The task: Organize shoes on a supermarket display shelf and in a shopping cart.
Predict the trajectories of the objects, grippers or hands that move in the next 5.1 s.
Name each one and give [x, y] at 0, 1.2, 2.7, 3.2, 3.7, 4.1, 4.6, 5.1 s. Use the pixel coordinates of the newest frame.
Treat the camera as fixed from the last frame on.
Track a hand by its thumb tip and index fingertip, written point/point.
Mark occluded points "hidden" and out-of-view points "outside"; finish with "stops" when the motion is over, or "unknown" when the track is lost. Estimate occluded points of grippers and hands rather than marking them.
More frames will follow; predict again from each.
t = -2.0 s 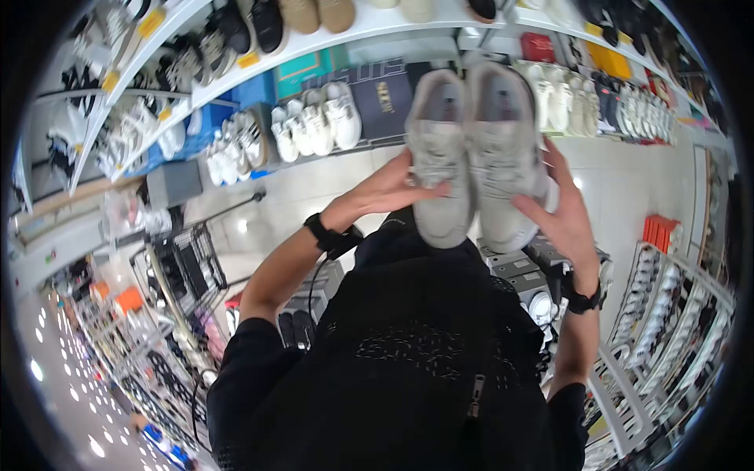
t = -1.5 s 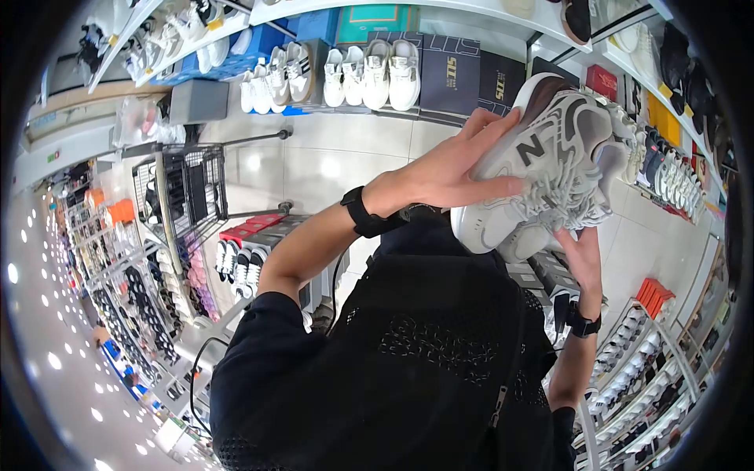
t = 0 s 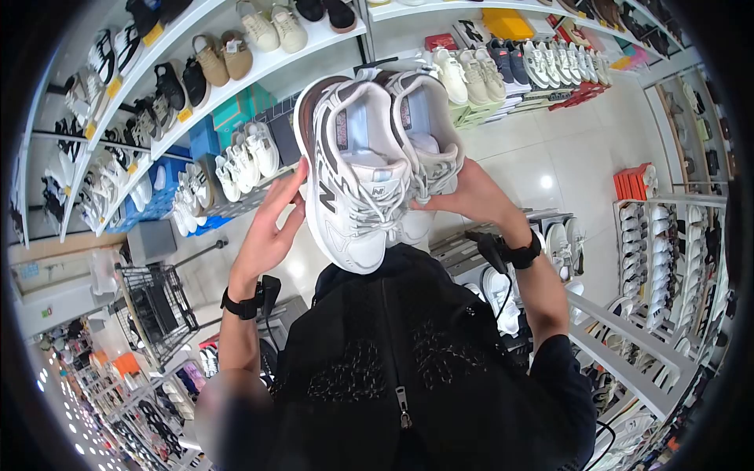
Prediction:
white and grey N-logo sneaker: [351, 177] [492, 83] [323, 224] [289, 193] [279, 156] [262, 166] [247, 189] [235, 207]
white and grey N-logo sneaker: [424, 147] [536, 62] [351, 145] [299, 141] [291, 125] [268, 133] [245, 159] [234, 181]
left hand: [301, 212]/[307, 162] [473, 84]/[479, 54] [349, 219]/[337, 214] [291, 187]/[276, 196] [272, 145]/[260, 159] [249, 160]/[243, 169] [230, 189]/[230, 194] [215, 204]/[221, 210]
right hand: [418, 207]/[422, 142] [540, 71]/[536, 61] [380, 163]/[346, 123] [313, 159]/[313, 117] [289, 141]/[303, 116] [265, 149]/[284, 119] [245, 170]/[264, 143] [237, 195]/[253, 161]

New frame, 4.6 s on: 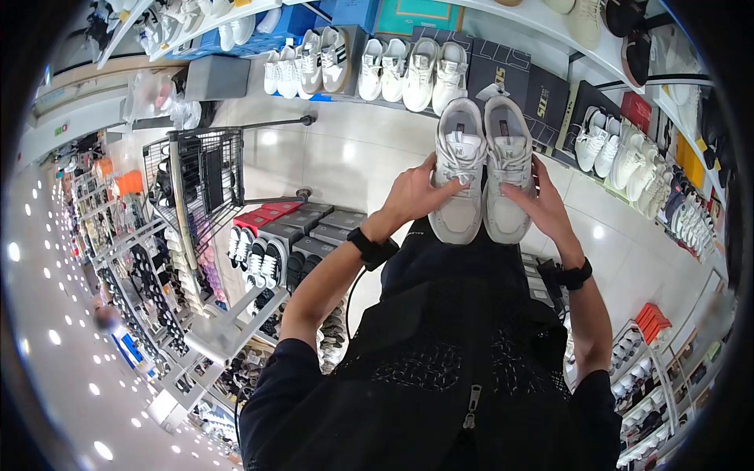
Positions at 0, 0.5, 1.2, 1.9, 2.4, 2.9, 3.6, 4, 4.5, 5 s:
white and grey N-logo sneaker: [458, 171] [430, 185] [468, 158] [492, 103] [494, 93] [486, 80] [477, 82] stops
white and grey N-logo sneaker: [508, 168] [479, 185] [514, 148] [522, 105] [521, 97] [516, 88] [508, 84] [508, 84] [508, 84] hidden
left hand: [464, 186]/[436, 163] [434, 194]/[414, 177] [464, 159]/[459, 156] [492, 109]/[474, 89] [501, 114]/[479, 91] [498, 98]/[472, 78] [479, 126]/[480, 125] [391, 167]/[394, 165] [192, 258]/[195, 250] [143, 259]/[144, 254]
right hand: [505, 189]/[528, 154] [478, 215]/[504, 165] [514, 186]/[537, 148] [514, 114]/[532, 103] [507, 111]/[529, 99] [505, 99]/[524, 92] [525, 120]/[527, 115] [477, 114]/[475, 105] [206, 174]/[209, 169] [113, 184]/[117, 179]

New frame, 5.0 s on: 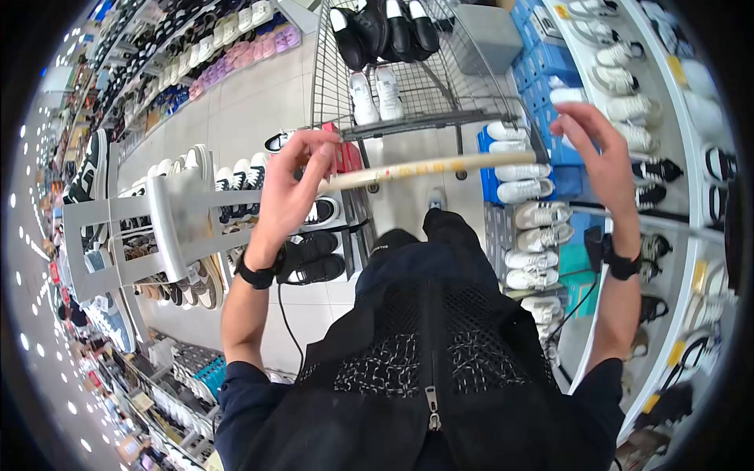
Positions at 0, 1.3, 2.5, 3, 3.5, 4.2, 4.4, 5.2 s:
white sneaker with navy stripes and red heel: [363, 99] [369, 92] [392, 43] [414, 67] [451, 217] [522, 394] [510, 420] [509, 460]
white sneaker with navy stripes and red heel: [389, 94] [404, 97] [436, 55] [528, 72] [521, 239] [520, 415] [514, 447] [506, 461]
left hand: [329, 143]/[338, 136] [370, 98]/[364, 94] [388, 50]/[383, 45] [375, 53]/[388, 62] [418, 199]/[428, 166] [508, 416]/[537, 382] [502, 432]/[524, 407] [496, 469]/[527, 448]
right hand: [562, 110]/[551, 98] [405, 94]/[410, 92] [459, 55]/[460, 50] [568, 74]/[562, 61] [558, 250]/[532, 219] [489, 437]/[524, 420] [500, 455]/[531, 459] outside

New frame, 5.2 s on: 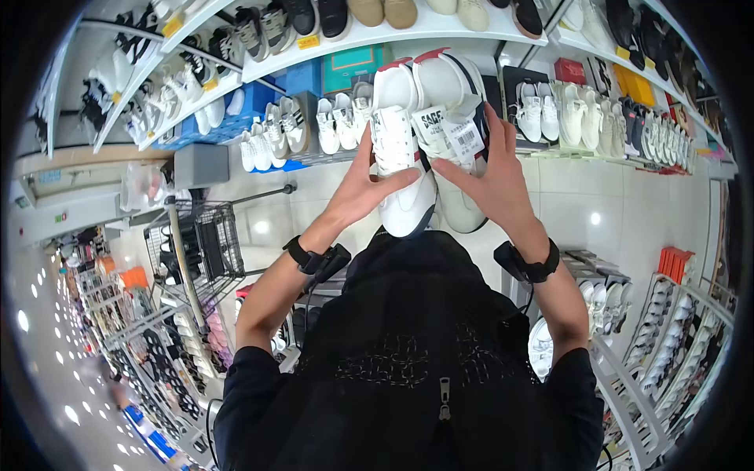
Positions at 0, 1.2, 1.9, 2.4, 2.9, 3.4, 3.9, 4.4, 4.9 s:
white sneaker with navy stripes and red heel: [398, 151] [598, 108] [560, 134] [489, 119] [473, 102] [469, 103] stops
white sneaker with navy stripes and red heel: [452, 139] [602, 146] [587, 142] [514, 123] [493, 105] stops
left hand: [417, 176]/[384, 115] [591, 134]/[571, 79] [578, 151]/[541, 112] [501, 127]/[480, 109] [482, 105]/[459, 96] [477, 109]/[455, 100] [475, 109]/[454, 101] [482, 119]/[471, 113] [454, 152]/[457, 152]
right hand: [438, 165]/[490, 107] [602, 137]/[591, 123] [582, 151]/[585, 130] [509, 132]/[517, 118] [486, 111]/[499, 103] [481, 110]/[496, 105] [480, 111]/[494, 107] [490, 122]/[497, 114] [551, 130]/[546, 128]

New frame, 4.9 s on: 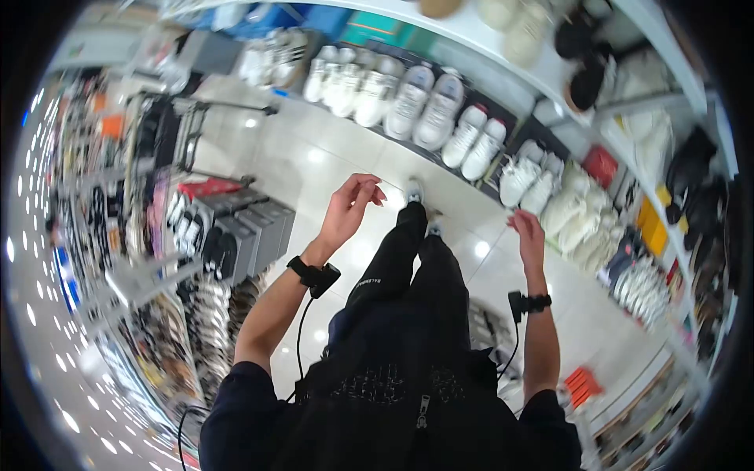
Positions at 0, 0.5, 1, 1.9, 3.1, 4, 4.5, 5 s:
metal shopping cart: [165, 141] [165, 141] [165, 141] [159, 136] [201, 165] [284, 217] [343, 244] [407, 272]
left hand: [370, 183]/[379, 184] [201, 213]/[210, 206] [142, 225]/[146, 219] [128, 184]/[133, 187] [188, 255]/[191, 253] [324, 355]/[329, 353] [400, 390]/[401, 386] [477, 407]/[476, 401]
right hand: [517, 217]/[515, 211] [366, 142]/[367, 136] [198, 134]/[200, 131] [130, 136]/[142, 129] [192, 187]/[204, 176] [352, 292]/[364, 273] [447, 338]/[455, 318] [529, 358]/[532, 336]

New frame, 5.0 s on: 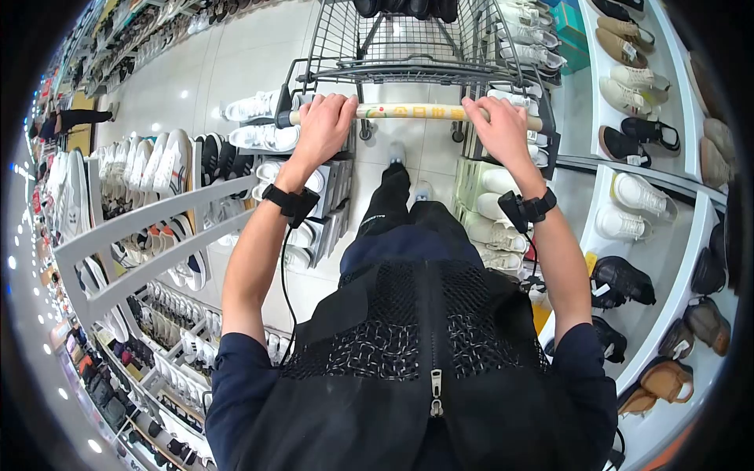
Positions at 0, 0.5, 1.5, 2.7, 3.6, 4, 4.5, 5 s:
metal shopping cart: [410, 47] [398, 145] [361, 340] [347, 429] [335, 433] [328, 416] [338, 396] [370, 369]
left hand: [354, 104]/[350, 111] [348, 202]/[348, 197] [325, 334]/[325, 325] [323, 409]/[322, 403] [321, 418]/[321, 413] [324, 409]/[324, 404] [328, 392]/[329, 384] [335, 362]/[335, 355]
right hand: [466, 105]/[477, 110] [456, 202]/[465, 201] [404, 341]/[415, 333] [373, 422]/[381, 415] [368, 427]/[374, 424] [380, 414]/[386, 409] [393, 394]/[398, 389] [403, 377]/[409, 370]

